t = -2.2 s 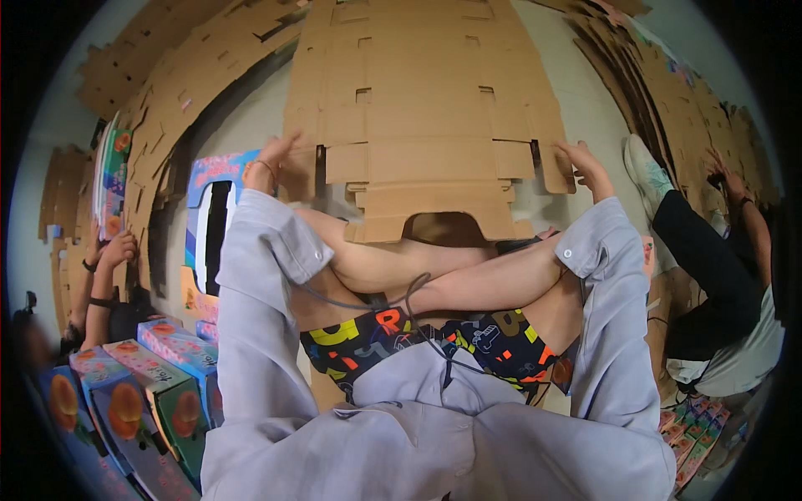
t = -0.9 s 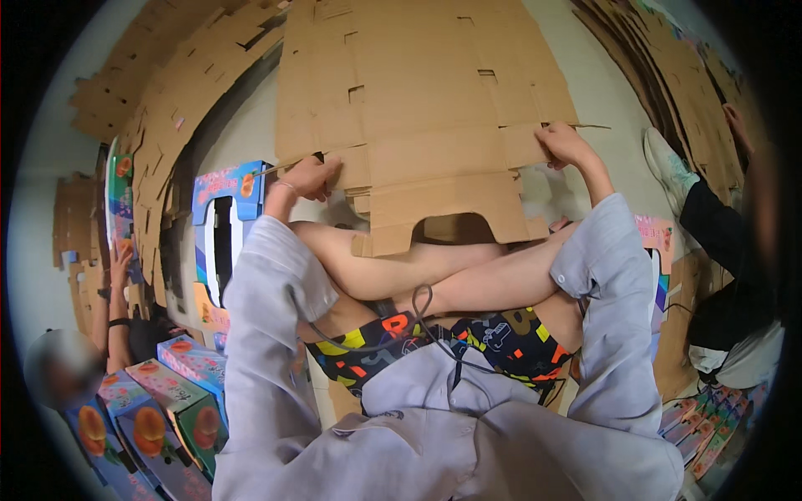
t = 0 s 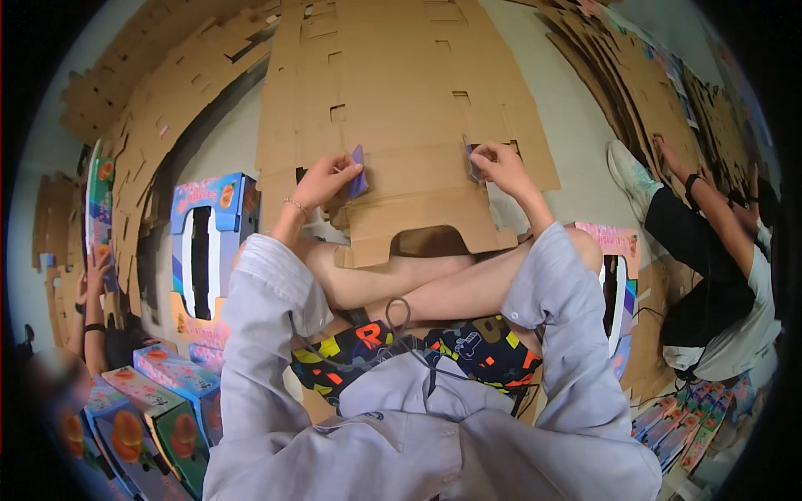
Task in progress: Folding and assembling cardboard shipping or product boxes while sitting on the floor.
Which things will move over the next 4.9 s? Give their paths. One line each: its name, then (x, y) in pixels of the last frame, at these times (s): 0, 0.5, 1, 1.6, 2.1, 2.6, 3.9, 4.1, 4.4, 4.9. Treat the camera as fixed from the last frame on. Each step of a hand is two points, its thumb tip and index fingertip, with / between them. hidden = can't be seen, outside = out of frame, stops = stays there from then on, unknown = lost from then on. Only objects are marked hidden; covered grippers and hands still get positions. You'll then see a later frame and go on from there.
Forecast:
die-cut cardboard box blank with peach print: (395, 85) (396, 89) (396, 90) (396, 80) (394, 84) (397, 85) (384, 81) (382, 87) (384, 73) (387, 82)
left hand: (362, 170)/(355, 174) (383, 193)/(372, 187) (379, 186)/(374, 176) (308, 155)/(311, 125) (255, 187)/(245, 166) (256, 174)/(258, 159) (241, 114)/(252, 114) (271, 113)/(262, 116) (303, 120)/(296, 114) (306, 123)/(300, 120)
right hand: (471, 159)/(476, 156) (448, 178)/(464, 172) (444, 180)/(456, 175) (525, 128)/(527, 127) (561, 143)/(562, 140) (553, 130)/(552, 131) (529, 96)/(528, 92) (503, 112)/(508, 108) (490, 114)/(495, 115) (489, 106)/(495, 118)

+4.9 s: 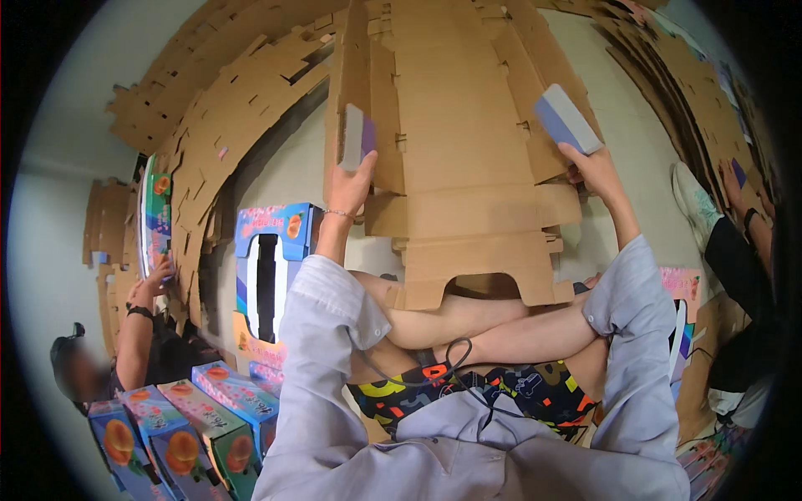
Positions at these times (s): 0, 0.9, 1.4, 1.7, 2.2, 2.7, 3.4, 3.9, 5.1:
left hand: (375, 156)/(368, 151) (389, 167)/(372, 127) (386, 150)/(368, 124) (378, 154)/(365, 126) (372, 170)/(362, 131) (369, 169)/(361, 135) (374, 167)/(364, 130) stops
right hand: (563, 142)/(568, 153) (564, 136)/(574, 146) (558, 131)/(578, 139) (554, 134)/(577, 144) (564, 121)/(577, 133) (564, 135)/(571, 143) (568, 141)/(572, 143) (567, 145)/(571, 144) (572, 147)/(571, 141)

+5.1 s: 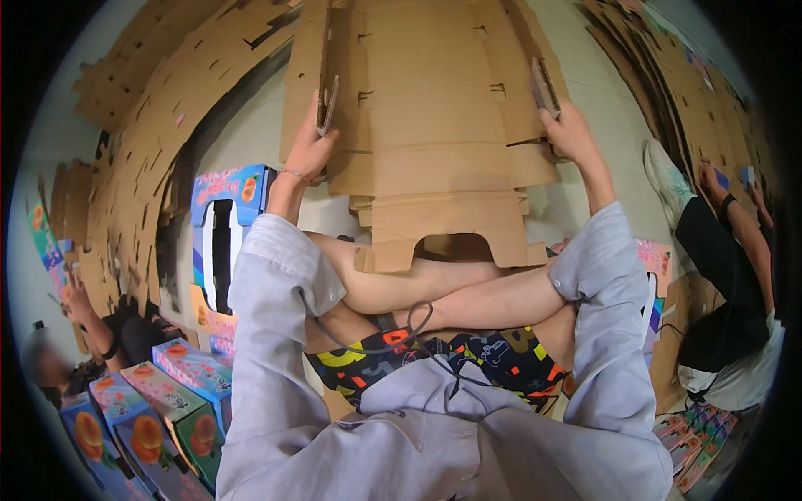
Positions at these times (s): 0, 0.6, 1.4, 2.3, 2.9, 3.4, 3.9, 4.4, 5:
die-cut cardboard box blank with peach print: (429, 75) (432, 70) (430, 67) (437, 72) (427, 75) (435, 70) (442, 27) (432, 152) (433, 145)
left hand: (335, 131)/(323, 90) (337, 134)/(327, 87) (342, 129)/(332, 85) (332, 142)/(349, 92) (374, 143)/(359, 104) (306, 129)/(311, 106) (205, 78)/(224, 63) (282, 133)/(317, 127) (373, 129)/(332, 94)
right hand: (543, 112)/(542, 106) (533, 111)/(539, 95) (532, 113)/(535, 102) (534, 121)/(527, 77) (530, 134)/(524, 94) (575, 115)/(571, 101) (664, 63)/(659, 65) (616, 159)/(601, 151) (547, 106)/(531, 98)

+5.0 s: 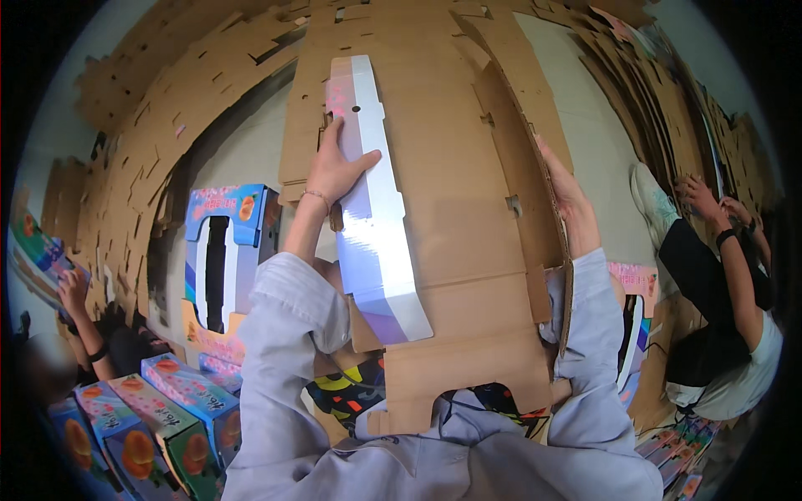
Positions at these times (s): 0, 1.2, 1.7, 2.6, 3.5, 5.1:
left hand: (375, 156)/(336, 119) (362, 162)/(334, 126) (359, 171)/(336, 134) (360, 169)/(335, 132) (360, 166)/(338, 132) (371, 143)/(341, 130)
right hand: (543, 140)/(527, 131) (500, 168)/(519, 135) (516, 166)/(523, 136) (507, 160)/(528, 131) (505, 144)/(532, 129) (501, 153)/(529, 133)

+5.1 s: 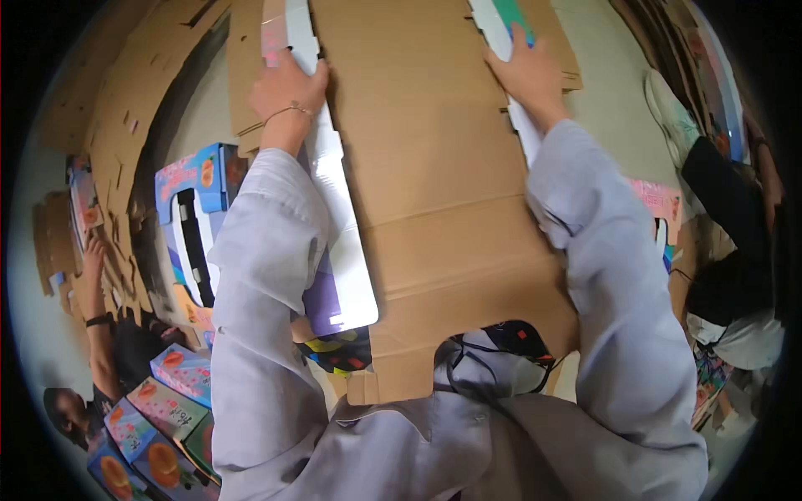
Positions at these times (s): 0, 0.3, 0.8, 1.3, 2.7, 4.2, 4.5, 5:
die-cut cardboard box blank with peach print: (414, 100) (414, 84) (416, 84) (412, 87) (417, 87) (418, 57) (441, 69) (442, 99)
left hand: (326, 66)/(288, 60) (330, 72)/(283, 52) (331, 72)/(290, 55) (328, 73)/(287, 53) (334, 71)/(293, 52) (306, 54)/(362, 60) (329, 50)/(375, 63) (341, 63)/(371, 71)
right hand: (487, 52)/(519, 29) (485, 49)/(517, 27) (490, 41)/(522, 19) (491, 51)/(524, 28) (494, 51)/(515, 28) (641, 160)/(611, 134) (594, 100)/(565, 87) (528, 40)/(501, 45)

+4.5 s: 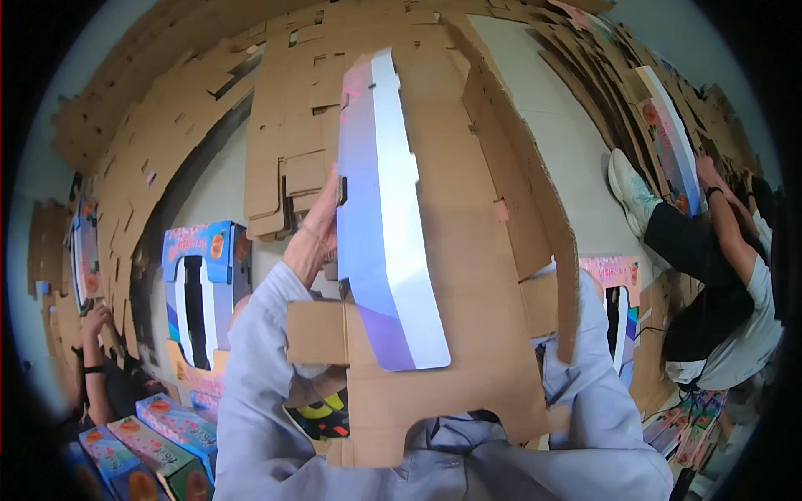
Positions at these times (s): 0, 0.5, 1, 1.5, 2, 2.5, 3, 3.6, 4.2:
die-cut cardboard box blank with peach print: (424, 182) (423, 207) (421, 187) (423, 194) (414, 200) (415, 202) (416, 201) (414, 202) (405, 207)
left hand: (337, 159)/(371, 173) (344, 170)/(367, 179) (361, 159)/(345, 156) (397, 190)/(353, 162) (394, 183)/(360, 164) (394, 174)/(348, 151) (394, 178)/(351, 153) (391, 178)/(350, 151) (377, 172)/(344, 150)
right hand: (546, 198)/(524, 188) (493, 153)/(473, 156) (508, 154)/(476, 160) (503, 144)/(472, 145) (446, 158)/(469, 148) (463, 148)/(463, 146) (465, 146)/(464, 148) (459, 156)/(466, 157) (426, 170)/(463, 154)

